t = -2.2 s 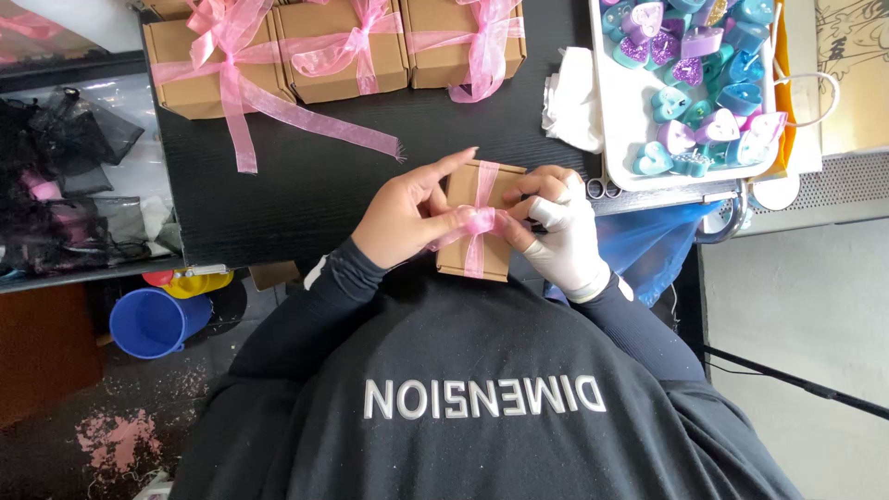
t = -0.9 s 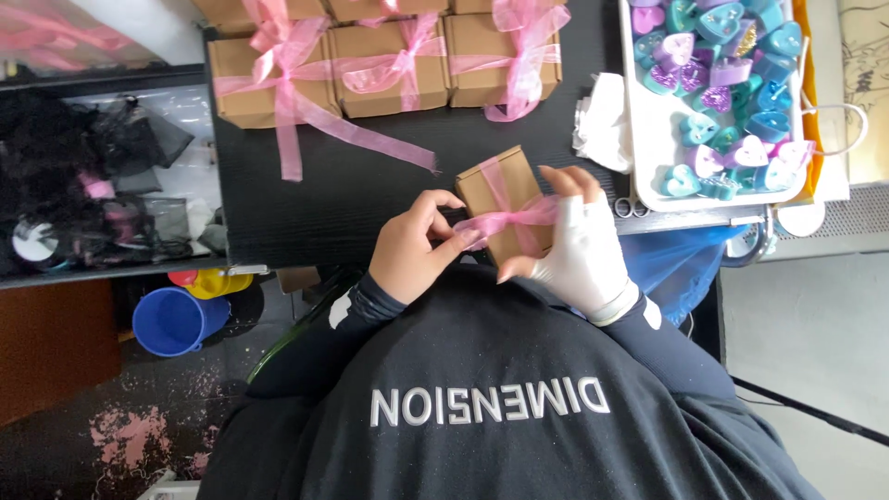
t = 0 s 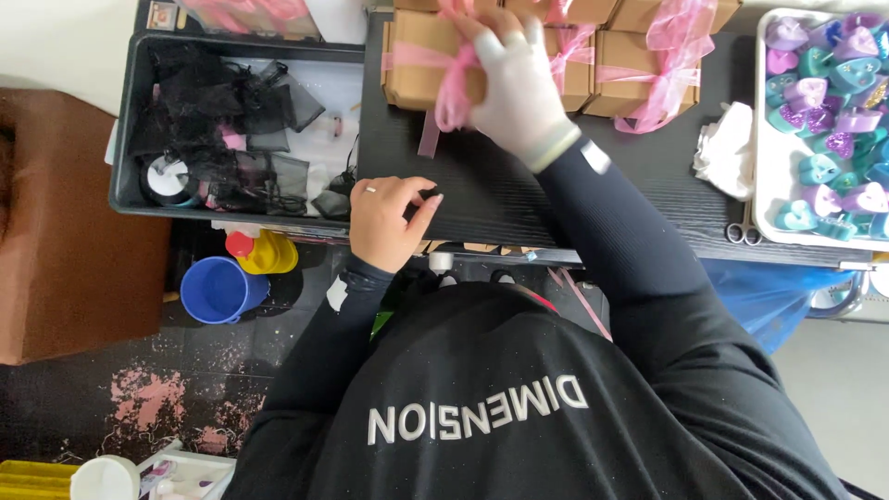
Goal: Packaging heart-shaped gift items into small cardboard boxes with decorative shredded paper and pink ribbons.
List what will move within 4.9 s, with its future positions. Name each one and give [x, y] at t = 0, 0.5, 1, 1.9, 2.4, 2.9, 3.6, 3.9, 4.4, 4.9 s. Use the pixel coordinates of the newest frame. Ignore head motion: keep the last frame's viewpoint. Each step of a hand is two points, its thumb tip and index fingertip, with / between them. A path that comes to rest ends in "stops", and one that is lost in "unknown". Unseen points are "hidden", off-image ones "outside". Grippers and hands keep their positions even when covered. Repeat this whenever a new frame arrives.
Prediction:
cardboard box tied with pink ribbon: [442, 62] [422, 49] [403, 35] stops
open cardboard box: hidden hidden hidden hidden [574, 280] [663, 281] [616, 170] [606, 148] [671, 160] [671, 160]
left hand: [436, 198]/[430, 190] [437, 192]/[431, 183] [472, 278]/[469, 277] [479, 223]/[480, 236] [525, 245]/[532, 274] [543, 281]/[528, 276] [586, 207]/[574, 108] [582, 177]/[568, 96] [686, 285]/[695, 281] [638, 256]/[638, 267]

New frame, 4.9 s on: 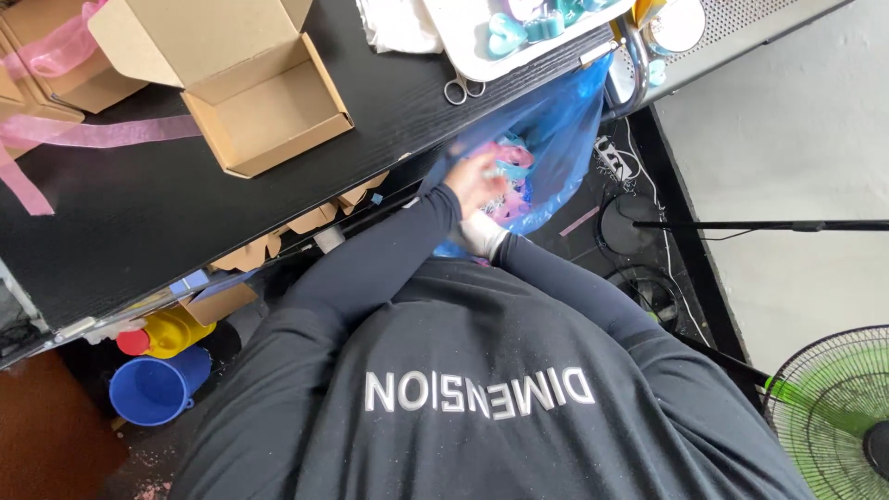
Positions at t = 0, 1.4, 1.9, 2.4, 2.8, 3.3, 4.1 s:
bunch of black, white and blue shredded paper: hidden [444, 218] [460, 202] [458, 186] [453, 193] [471, 179] [468, 178]
left hand: [493, 154]/[503, 163] [427, 236]/[424, 236] [430, 210]/[433, 201] [461, 215]/[428, 173] [461, 214]/[434, 179] [440, 201]/[426, 199] [452, 211]/[427, 166]
right hand: [438, 202]/[427, 201] [448, 216]/[424, 208] [468, 188]/[477, 179] [462, 192]/[459, 165] [461, 200]/[447, 175] [492, 181]/[491, 162] [464, 198]/[462, 176]

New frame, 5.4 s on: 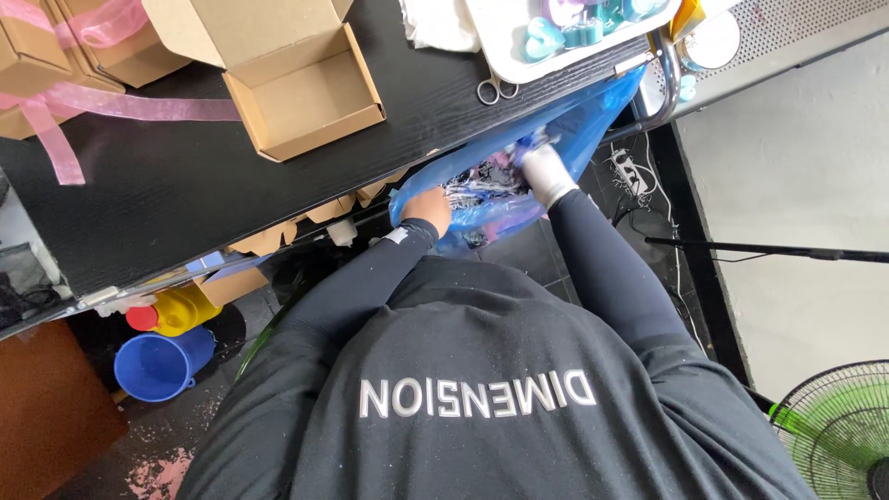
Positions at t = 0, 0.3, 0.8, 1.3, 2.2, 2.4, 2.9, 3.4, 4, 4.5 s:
bunch of black, white and blue shredded paper: [489, 178] [481, 183] [497, 175] [495, 177] [471, 196] [477, 199] [516, 191] [450, 259] [258, 222] [278, 221]
left hand: [447, 198]/[441, 200] [440, 200]/[437, 195] [439, 207]/[438, 193] [450, 209]/[457, 202] [457, 175]/[466, 179] [463, 182]/[471, 184] [481, 196]/[482, 191] [408, 214]/[475, 196] [278, 225]/[280, 172] [217, 209]/[269, 155]
right hand: [516, 157]/[510, 145] [519, 189]/[520, 187] [533, 132]/[532, 128] [506, 168]/[500, 161] [480, 216]/[471, 203] [486, 213]/[480, 205] [520, 195]/[515, 178] [437, 263]/[432, 228] [290, 359]/[225, 287] [298, 197]/[248, 171]

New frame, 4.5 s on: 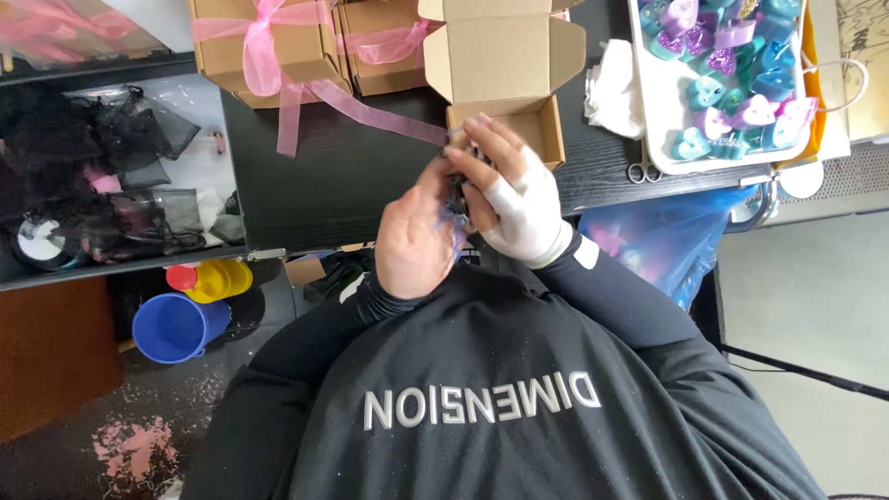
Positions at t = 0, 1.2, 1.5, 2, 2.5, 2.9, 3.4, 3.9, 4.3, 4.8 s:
open cardboard box: [503, 122] [503, 122] [503, 122] [510, 117] [522, 118] [520, 124] [519, 124] [523, 123] [508, 116] [519, 109]
bunch of black, white and blue shredded paper: [456, 206] [515, 159] [511, 157] [532, 145] [531, 131] [523, 145] [523, 140] [531, 140] [524, 126] [520, 118]
left hand: [417, 184]/[467, 153] [490, 162]/[515, 148] [498, 141]/[517, 120] [562, 183]/[568, 87] [533, 177]/[513, 151] [515, 193]/[489, 156] [520, 199]/[495, 164] [512, 195]/[495, 144] [520, 211]/[508, 156] [510, 191]/[501, 136]
right hand: [471, 191]/[452, 161] [539, 127]/[555, 92] [501, 191]/[520, 136] [530, 195]/[548, 166] [538, 198]/[547, 140] [547, 217]/[549, 152] [527, 227]/[522, 158] [558, 214]/[556, 149] [531, 213]/[542, 152] [538, 194]/[547, 141]

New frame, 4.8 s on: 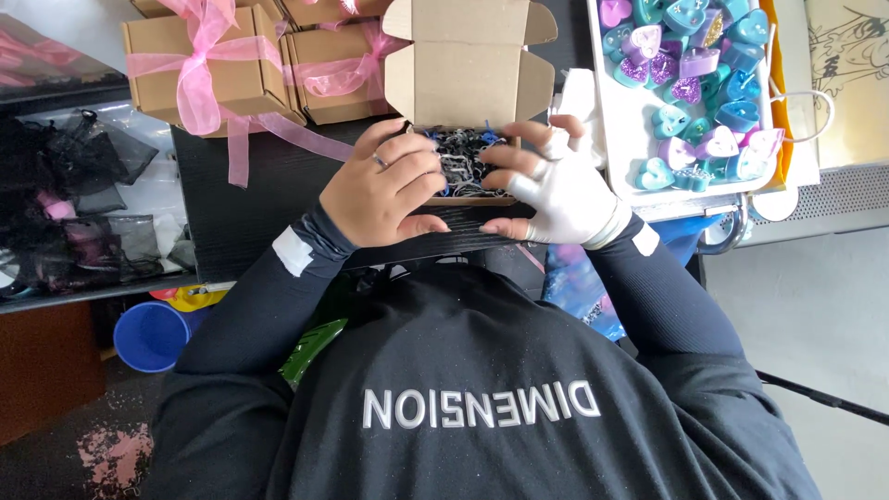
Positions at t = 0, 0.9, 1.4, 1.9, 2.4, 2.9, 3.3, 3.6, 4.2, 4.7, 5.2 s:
open cardboard box: [464, 150] [469, 161] [474, 166] [473, 166] [466, 162] [471, 139] [472, 138] [475, 145] [476, 160] [466, 156] [466, 140]
bunch of black, white and blue shredded paper: [464, 160] [471, 178] [475, 183] [475, 184] [467, 178] [459, 151] [464, 149] [465, 156] [469, 177] [482, 161] [482, 161]
left hand: [452, 234]/[444, 178] [446, 230]/[428, 206] [445, 231]/[429, 202] [448, 236]/[437, 204] [445, 226]/[445, 192] [446, 224]/[439, 179] [448, 215]/[457, 179] [459, 219]/[449, 185] [460, 231]/[453, 190] [454, 217]/[451, 199] [470, 220]/[459, 202]
right hand: [485, 232]/[494, 180] [498, 224]/[508, 209] [502, 231]/[516, 209] [483, 246]/[499, 177] [476, 229]/[496, 168] [431, 238]/[449, 163] [470, 209]/[485, 163] [474, 225]/[482, 185] [472, 229]/[477, 197] [536, 205]/[550, 193] [647, 136]/[703, 128]

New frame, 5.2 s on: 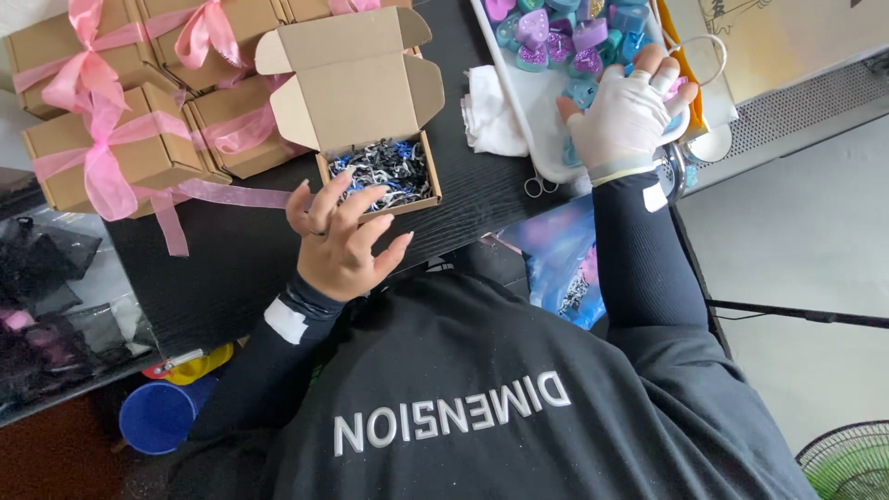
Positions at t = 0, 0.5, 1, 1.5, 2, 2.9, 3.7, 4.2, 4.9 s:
open cardboard box: [375, 156] [372, 162] [369, 166] [380, 169] [351, 155] [347, 163] stops
light blue heart-shaped candle: [575, 147] [490, 176] [450, 197] [450, 197] [450, 197] [458, 195] [406, 245] [420, 247] [439, 250]
purple glitter heart-shaped candle: [558, 47] [558, 47] [558, 47] [560, 48] [536, 100] [485, 207] [459, 217] [459, 217] hidden
white wiping cloth: [493, 112] [493, 112] [493, 112] [493, 112] [493, 112] [493, 112] [458, 147] [434, 236] [443, 218]
left hand: [404, 230]/[382, 217] [394, 224]/[374, 207] [391, 225]/[374, 202] [395, 220]/[393, 212] [383, 208]/[373, 192] [465, 208]/[440, 176] [421, 263]/[403, 215] [442, 257]/[410, 220] [453, 270]/[437, 223]
right hand: [564, 105]/[614, 85] [481, 184]/[524, 163] [490, 155]/[510, 133] [568, 49]/[580, 48] [607, 43]/[607, 39] [497, 208]/[493, 207] [483, 167]/[482, 159] [451, 249]/[463, 244] [479, 237]/[456, 229]

